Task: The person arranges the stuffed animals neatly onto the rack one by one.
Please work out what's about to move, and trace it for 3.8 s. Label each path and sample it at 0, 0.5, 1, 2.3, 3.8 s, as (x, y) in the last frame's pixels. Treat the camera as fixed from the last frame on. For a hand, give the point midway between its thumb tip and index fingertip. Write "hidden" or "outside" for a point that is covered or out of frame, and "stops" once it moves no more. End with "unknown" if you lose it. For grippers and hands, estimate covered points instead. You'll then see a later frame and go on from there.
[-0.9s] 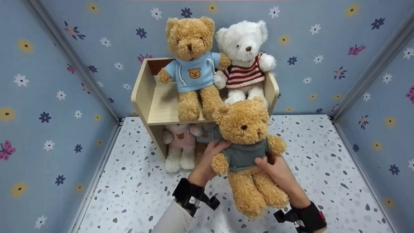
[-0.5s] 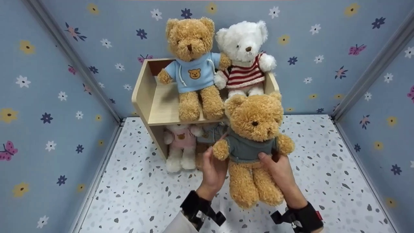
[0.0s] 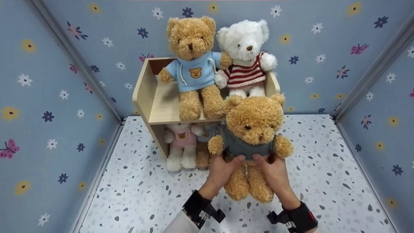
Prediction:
brown teddy bear in dark green shirt: (250, 148) (245, 147) (228, 141) (148, 86) hidden
left hand: (235, 147) (236, 148) (215, 146) (139, 89) unknown
right hand: (254, 153) (249, 154) (255, 145) (193, 105) unknown

